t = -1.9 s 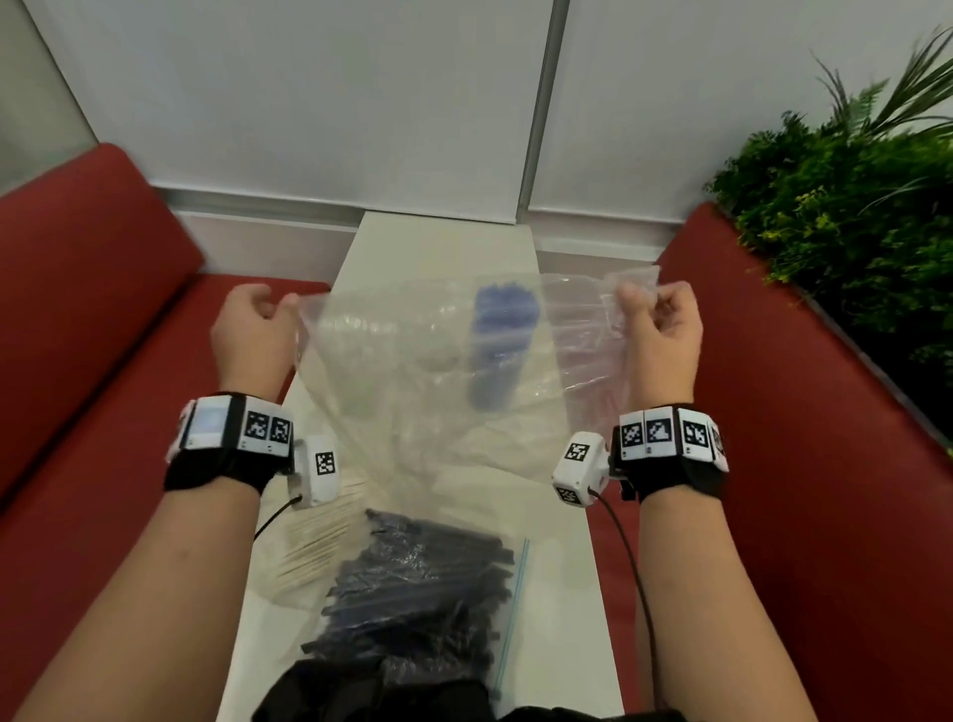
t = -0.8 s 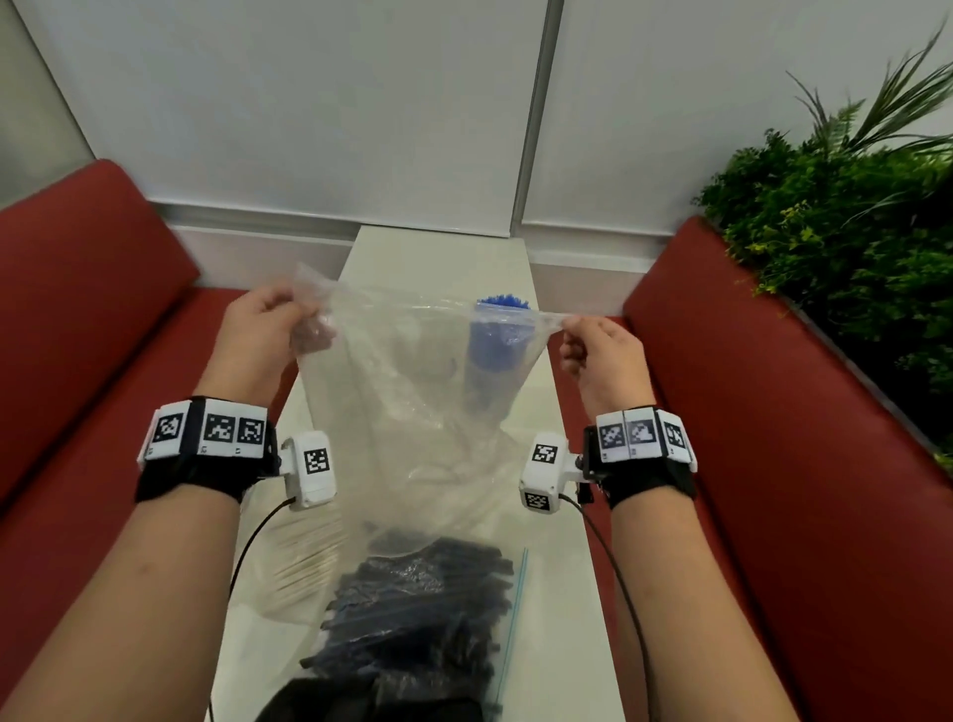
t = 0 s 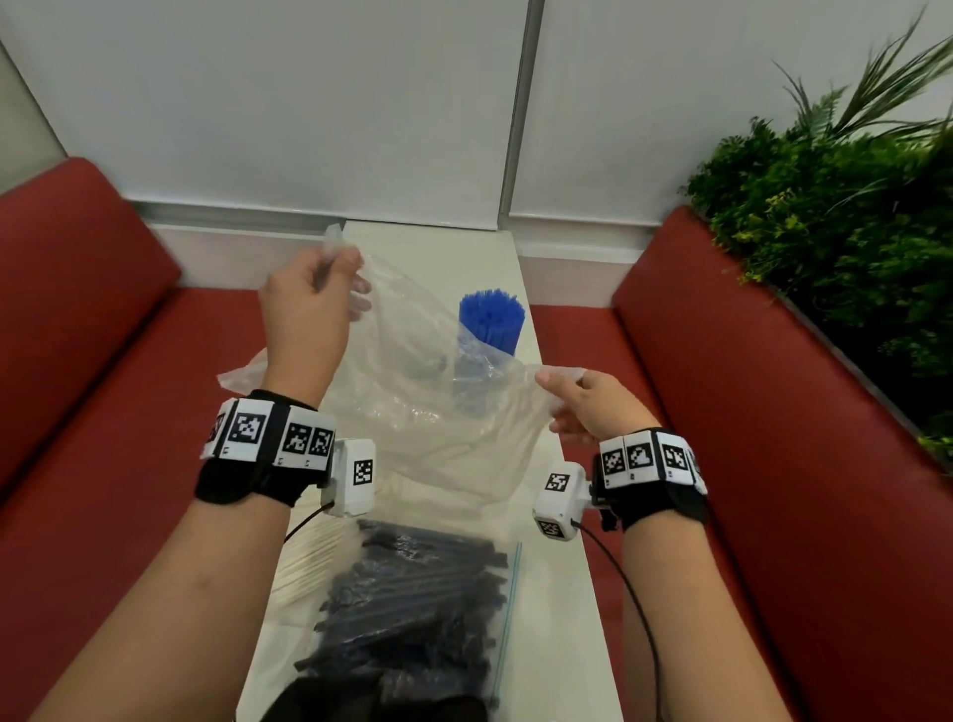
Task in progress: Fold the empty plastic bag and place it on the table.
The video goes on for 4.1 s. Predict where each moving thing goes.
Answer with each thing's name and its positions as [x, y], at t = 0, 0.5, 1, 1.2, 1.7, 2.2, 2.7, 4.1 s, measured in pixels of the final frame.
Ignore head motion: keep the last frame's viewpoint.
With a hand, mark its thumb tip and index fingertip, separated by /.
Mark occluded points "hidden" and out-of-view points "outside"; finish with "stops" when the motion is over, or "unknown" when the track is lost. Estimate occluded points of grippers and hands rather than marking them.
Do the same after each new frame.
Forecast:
empty clear plastic bag: [424, 387] [436, 372] [445, 380] [429, 391] [464, 380] [457, 342] [440, 332] [436, 413]
left hand: [349, 250]/[360, 255] [236, 236]/[261, 300] [272, 308]/[290, 327] [262, 318]/[279, 349] [284, 364]/[276, 355] [410, 325]/[399, 319] [355, 255]/[353, 269] [464, 365]/[455, 365]
right hand: [539, 370]/[543, 385] [663, 298]/[644, 342] [606, 344]/[586, 366] [557, 405]/[563, 426] [620, 307]/[611, 326] [535, 327]/[538, 280] [536, 354]/[518, 349] [462, 424]/[462, 383]

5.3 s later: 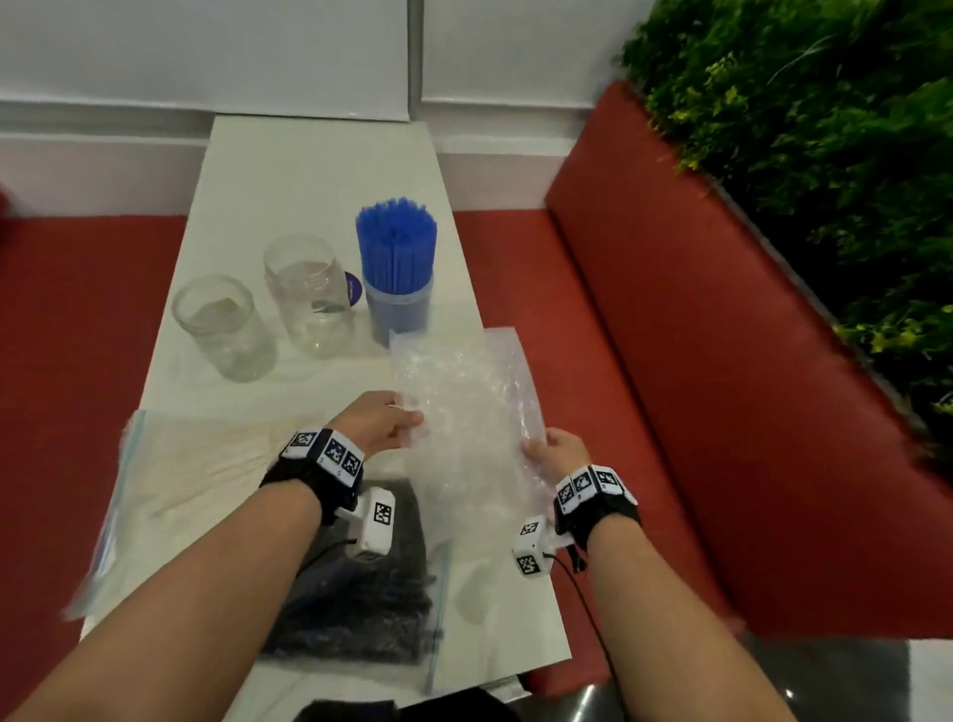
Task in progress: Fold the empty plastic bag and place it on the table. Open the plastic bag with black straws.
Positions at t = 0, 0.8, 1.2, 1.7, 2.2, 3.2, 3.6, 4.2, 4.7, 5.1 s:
empty clear plastic bag: [469, 424] [453, 486] [453, 511] [446, 544] stops
zip bag of black straws: [365, 581] [340, 578] [261, 536] [294, 438] [310, 430] [268, 440] [271, 419] [283, 396] [297, 405] [303, 409]
left hand: [422, 415]/[420, 411] [365, 499]/[356, 488] [268, 482]/[277, 469] [185, 375]/[199, 374] [233, 404]/[254, 402] [172, 371]/[210, 373] [192, 394]/[215, 376] [265, 434]/[242, 359] [248, 396]/[267, 397] [260, 457]/[284, 408]
right hand: [525, 445]/[526, 443] [431, 500]/[451, 456] [415, 472]/[418, 461] [331, 372]/[329, 387] [389, 407]/[364, 384] [298, 405]/[302, 414] [338, 420]/[319, 408] [322, 356]/[298, 357] [361, 401]/[340, 397] [338, 382]/[304, 391]

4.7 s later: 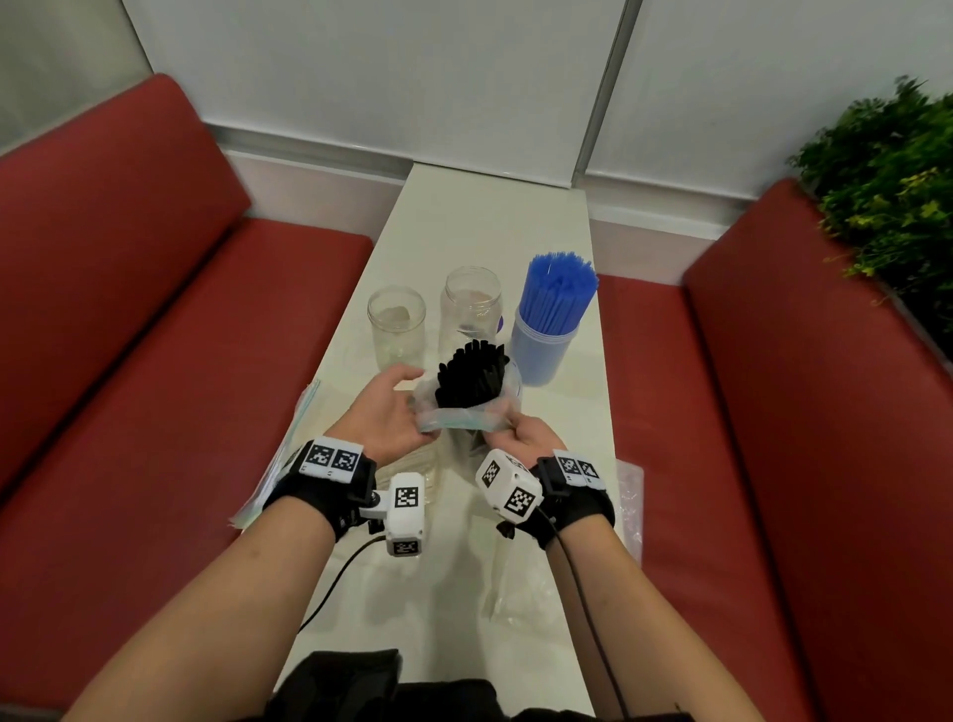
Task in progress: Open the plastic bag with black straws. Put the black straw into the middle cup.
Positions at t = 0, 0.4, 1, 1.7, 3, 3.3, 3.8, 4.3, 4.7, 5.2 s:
zip bag of black straws: [469, 402] [474, 407] [460, 424] [445, 438] [427, 444] [433, 443] [434, 439] [440, 423] stops
bunch of black straws: hidden hidden hidden hidden hidden [471, 399] [477, 384] [495, 271] [483, 206] [462, 317]
left hand: [431, 385]/[444, 389] [425, 437]/[455, 402] [423, 394]/[439, 409] [419, 400]/[425, 426] [397, 414]/[408, 409] [405, 407]/[416, 411] [408, 393]/[423, 397] [407, 375]/[421, 378] [411, 370]/[425, 378] [414, 371]/[428, 376]
right hand: [507, 416]/[492, 407] [497, 394]/[467, 394] [491, 389]/[488, 415] [479, 403]/[488, 410] [447, 405]/[454, 379] [452, 392]/[459, 375] [445, 353]/[457, 354] [460, 235]/[474, 243] [459, 173]/[475, 182] [454, 262]/[462, 249]

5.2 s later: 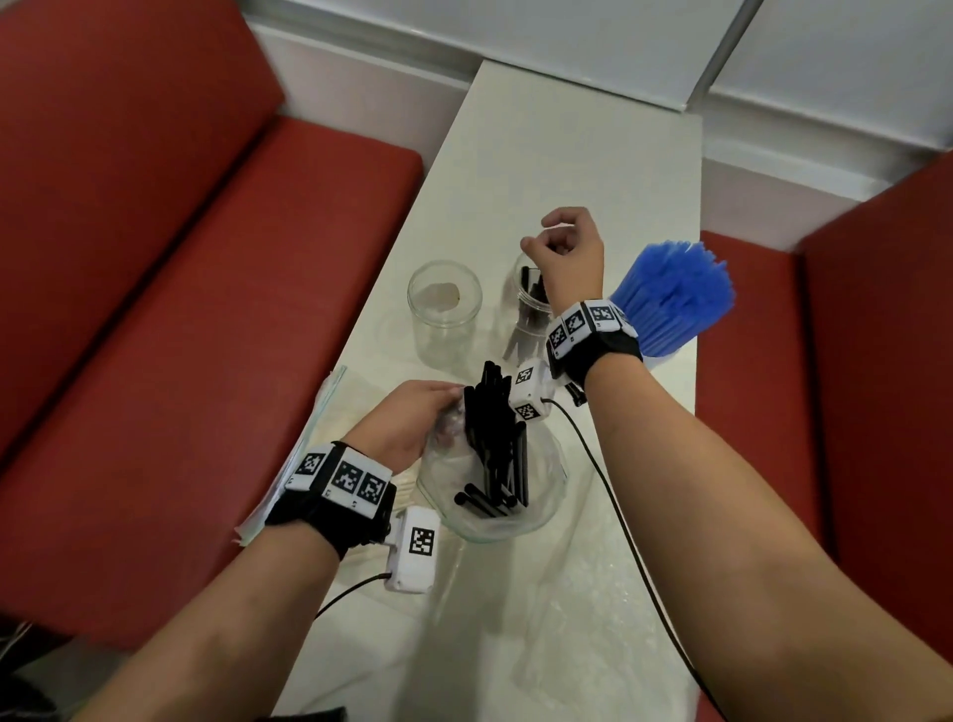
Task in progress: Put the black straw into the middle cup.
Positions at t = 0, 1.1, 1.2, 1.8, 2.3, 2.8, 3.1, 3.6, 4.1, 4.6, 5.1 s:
zip bag of black straws: [491, 473] [475, 503] [474, 507] [478, 495] [478, 495] [483, 489] [483, 484] [495, 476] [500, 467] [511, 474] [503, 470]
bunch of black straws: hidden hidden [515, 467] [534, 463] [532, 462] [548, 461] [554, 452] [675, 274] [588, 202] [555, 272] [533, 321]
left hand: [459, 396]/[476, 400] [447, 438]/[461, 448] [444, 439]/[459, 451] [446, 430]/[464, 429] [451, 425]/[470, 428] [452, 421]/[469, 422] [452, 420]/[466, 421] [463, 403]/[482, 409] [463, 398]/[483, 398] [477, 402]/[498, 399] [468, 404]/[488, 403]
right hand: [529, 248]/[544, 231] [491, 493]/[496, 456] [489, 483]/[497, 450] [506, 447]/[520, 431] [495, 442]/[507, 438] [521, 426]/[533, 423] [523, 418]/[532, 423] [638, 195]/[659, 215] [559, 150]/[581, 166] [545, 244]/[561, 228] [573, 264]/[541, 245]

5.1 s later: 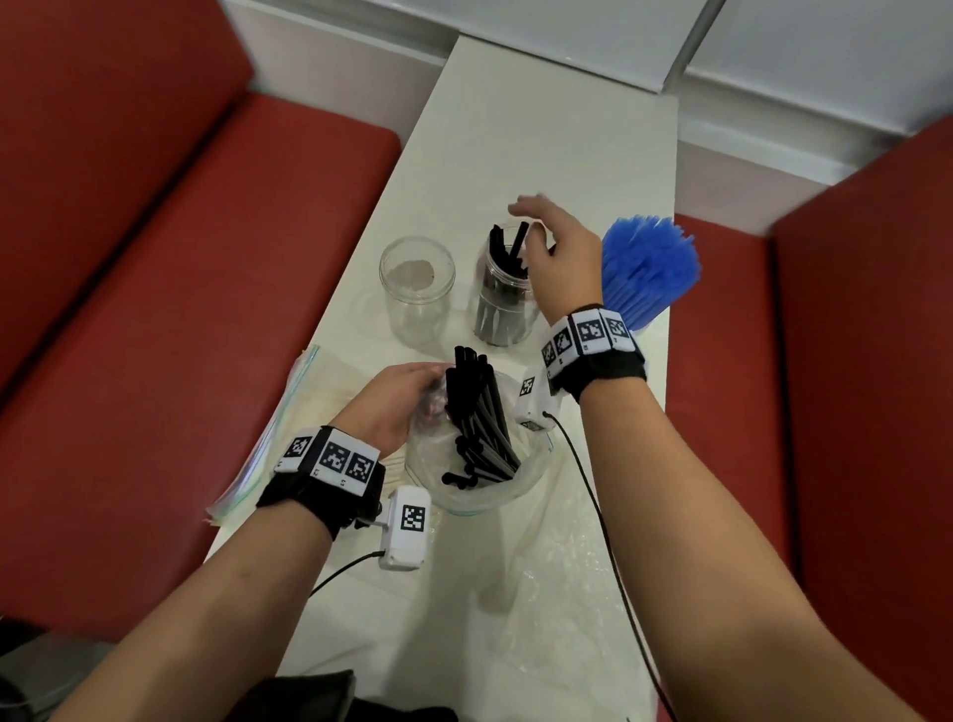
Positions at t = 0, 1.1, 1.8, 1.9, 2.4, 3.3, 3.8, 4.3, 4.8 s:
zip bag of black straws: [476, 444] [458, 471] [468, 460] [471, 460] [476, 451] [481, 444] [472, 446] [465, 469] [462, 471]
bunch of black straws: hidden [491, 427] [539, 350] [580, 273] [596, 134] [500, 288] hidden hidden hidden
left hand: [442, 379]/[462, 378] [437, 397]/[454, 403] [439, 392]/[456, 395] [439, 390]/[457, 394] [445, 383]/[459, 391] [448, 374]/[469, 379] [442, 380]/[458, 386] [448, 396]/[467, 402] [445, 397]/[464, 403]
right hand: [543, 237]/[511, 217] [478, 437]/[485, 405] [510, 318]/[516, 317] [537, 238]/[549, 237] [548, 82]/[578, 118] [497, 223]/[496, 215] [519, 228]/[523, 196] [482, 448]/[485, 419] [492, 435]/[490, 414]

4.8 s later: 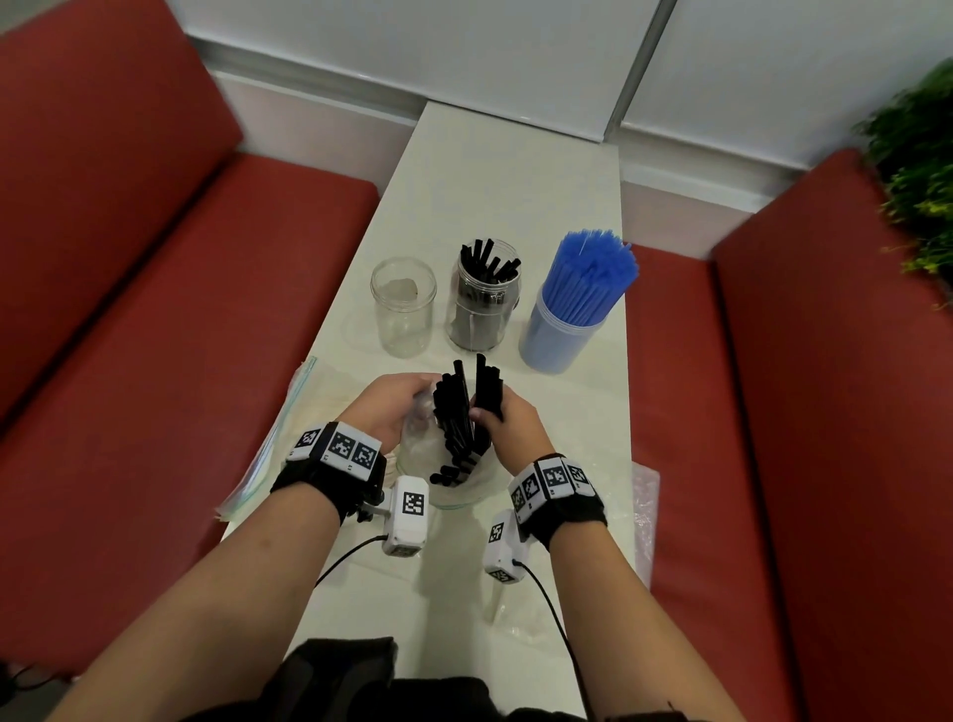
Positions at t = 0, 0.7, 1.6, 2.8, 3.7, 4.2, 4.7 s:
zip bag of black straws: [453, 447] [461, 433] [461, 419] [457, 457] [450, 449] [463, 436] [465, 427]
bunch of black straws: [485, 405] [553, 213] [512, 233] hidden hidden hidden hidden
bunch of black straws: hidden hidden hidden [473, 423] [485, 395] [553, 247] [556, 210]
left hand: [435, 382]/[451, 389] [437, 371]/[450, 379] [437, 358]/[455, 360] [445, 390]/[459, 395] [436, 383]/[455, 386] [441, 374]/[456, 380] [443, 367]/[455, 375]
right hand: [477, 413]/[474, 397] [528, 212]/[541, 205] [498, 228]/[505, 216] [478, 436]/[465, 411] [470, 382]/[475, 375] [546, 222]/[551, 211] [558, 185]/[567, 182]

